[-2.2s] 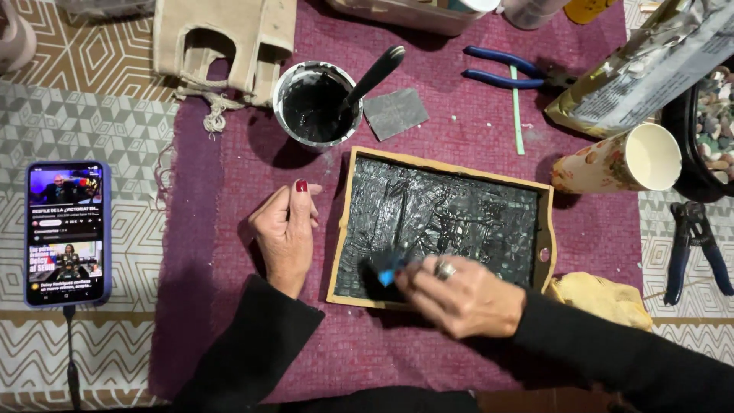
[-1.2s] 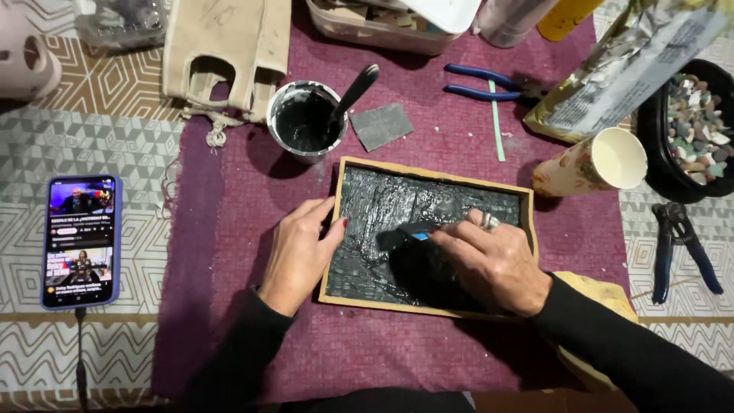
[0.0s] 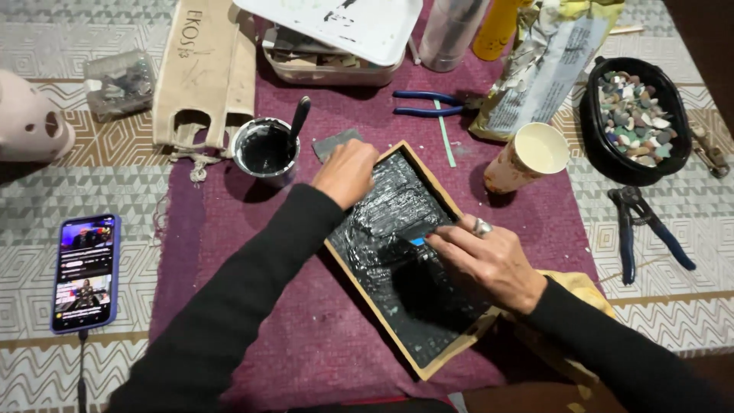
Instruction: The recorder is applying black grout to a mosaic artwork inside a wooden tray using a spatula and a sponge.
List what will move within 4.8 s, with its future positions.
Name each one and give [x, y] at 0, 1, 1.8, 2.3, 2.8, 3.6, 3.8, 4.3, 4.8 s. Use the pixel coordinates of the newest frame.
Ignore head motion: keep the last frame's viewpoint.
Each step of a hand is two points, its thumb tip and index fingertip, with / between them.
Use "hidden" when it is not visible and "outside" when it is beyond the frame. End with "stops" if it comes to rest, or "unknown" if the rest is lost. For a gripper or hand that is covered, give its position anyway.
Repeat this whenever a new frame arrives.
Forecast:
blue plastic spreader card: [415, 236] [341, 218] [340, 228] [328, 217] stops
left hand: [366, 175]/[369, 171] [282, 209]/[300, 183] [279, 214]/[299, 186] stops
right hand: [446, 249]/[432, 241] [352, 232]/[351, 231] [355, 236]/[348, 239] [340, 226]/[335, 224] [336, 227]/[334, 227] [340, 225]/[335, 224] [340, 224]/[336, 222] [338, 220]/[335, 219] [338, 227]/[334, 225]

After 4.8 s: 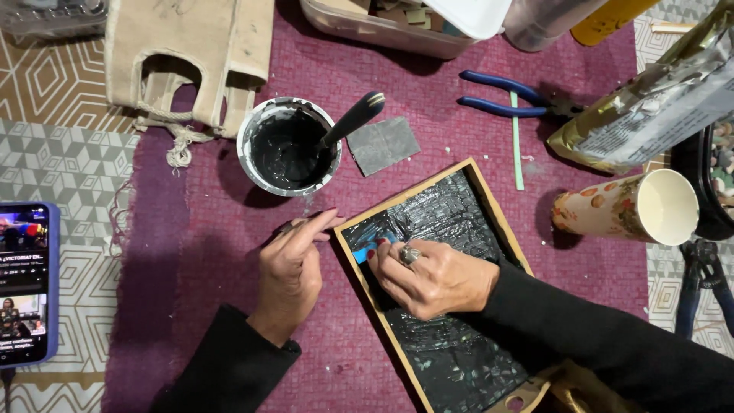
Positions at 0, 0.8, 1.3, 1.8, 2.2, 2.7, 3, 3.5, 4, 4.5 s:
blue plastic spreader card: [366, 248] [387, 246] [373, 242] [366, 247] [369, 246] [374, 249] [374, 240] [389, 231] [397, 225] [400, 226]
right hand: [385, 266]/[378, 260] [399, 269]/[395, 262] [386, 267]/[383, 258] [380, 265]/[377, 260] [384, 263]/[383, 260] [385, 260]/[384, 261] [386, 255]/[383, 253] [401, 254]/[396, 248] [412, 246]/[406, 242] [413, 249]/[407, 243]

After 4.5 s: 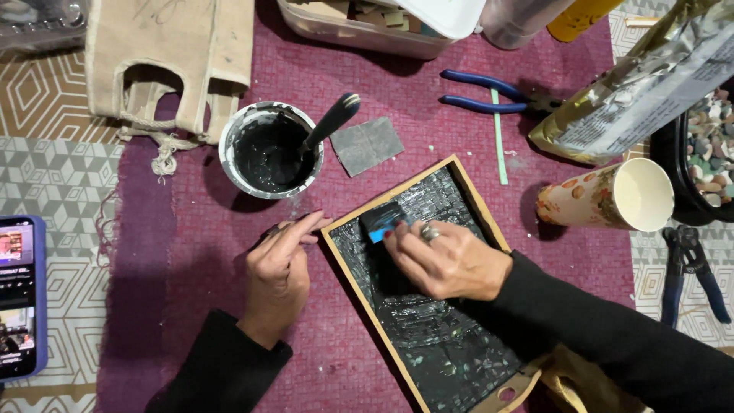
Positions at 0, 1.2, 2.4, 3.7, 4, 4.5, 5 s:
blue plastic spreader card: [384, 223] [396, 273] [413, 233] [379, 251] [388, 231] [387, 252] [412, 300]
right hand: [397, 245]/[392, 239] [423, 295]/[406, 287] [429, 254]/[421, 249] [393, 272]/[387, 269] [404, 251]/[395, 248] [408, 268]/[396, 267] [436, 319]/[420, 314]

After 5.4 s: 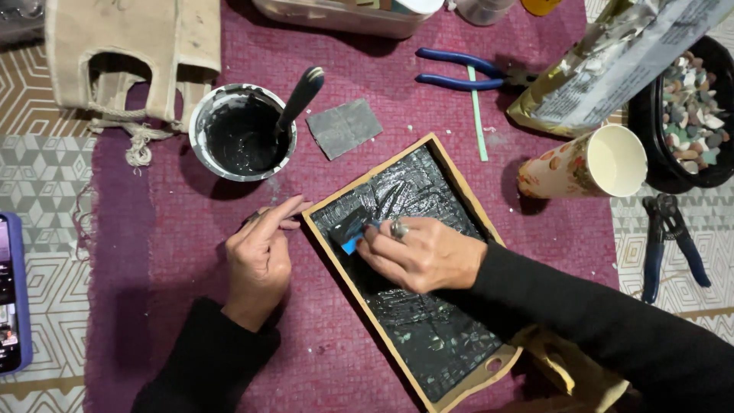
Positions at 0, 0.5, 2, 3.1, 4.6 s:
blue plastic spreader card: [353, 232] [384, 282] [420, 331] [374, 271] [427, 211]
left hand: [273, 225]/[306, 196] [286, 232]/[302, 196] [283, 234]/[302, 196] [274, 227]/[305, 196] [278, 226]/[310, 197]
right hand: [366, 245]/[359, 246] [412, 301]/[394, 293] [448, 360]/[427, 341] [392, 294]/[384, 291] [448, 223]/[437, 219]

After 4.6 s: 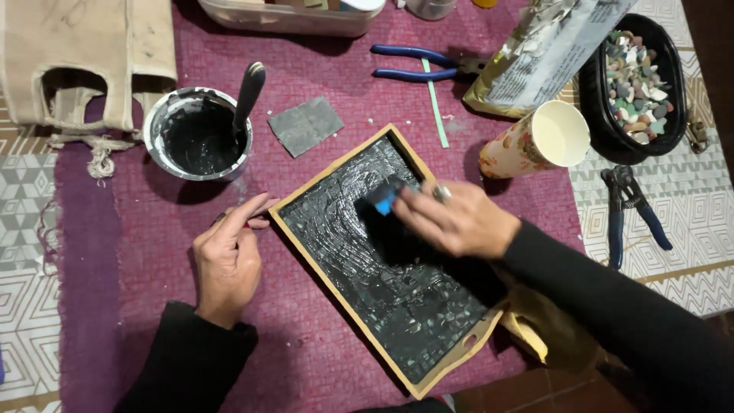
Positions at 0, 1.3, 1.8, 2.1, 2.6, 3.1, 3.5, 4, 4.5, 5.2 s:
wooden tray with black-grouted mosaic: [392, 255] [392, 255] [392, 255] [392, 255] [392, 255] [394, 256] [397, 258] [388, 246] [397, 246] [356, 245]
blue plastic spreader card: [387, 197] [415, 208] [418, 217] [414, 220] [465, 247] [453, 238] [457, 231] [498, 239] [539, 236] [526, 249]
left hand: [243, 225]/[271, 194] [241, 226]/[271, 192] [241, 225]/[270, 189] [243, 225]/[271, 192] [305, 296]/[295, 293] [334, 281]/[314, 299] [333, 277]/[318, 285] [322, 251]/[278, 221] [346, 249]/[321, 217] [324, 179]/[346, 154]
right hand: [407, 206]/[397, 204] [427, 229]/[420, 223] [435, 235]/[428, 226] [428, 238]/[424, 234] [490, 263]/[499, 240] [478, 245]/[472, 222] [484, 241]/[476, 215] [515, 247]/[511, 222] [564, 243]/[557, 218] [553, 266]/[541, 233]

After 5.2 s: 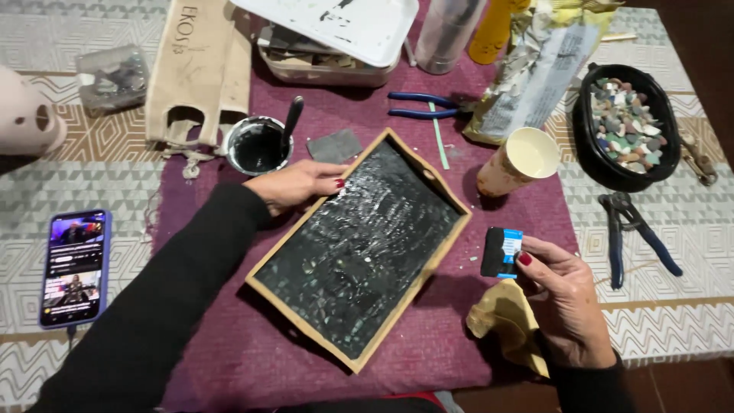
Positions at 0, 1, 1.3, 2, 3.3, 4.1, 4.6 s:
blue plastic spreader card: [501, 252] [450, 246] [369, 249] [340, 208] [331, 213] [305, 209] [305, 212]
left hand: [338, 190]/[357, 174] [328, 193]/[342, 147] [211, 205]/[207, 174] [209, 194]/[224, 185] stops
right hand: [524, 266]/[515, 239] [470, 250]/[462, 235] [394, 266]/[386, 246] [342, 226]/[345, 219] [337, 233]/[325, 222] [306, 221]/[311, 223] [302, 227]/[307, 227]

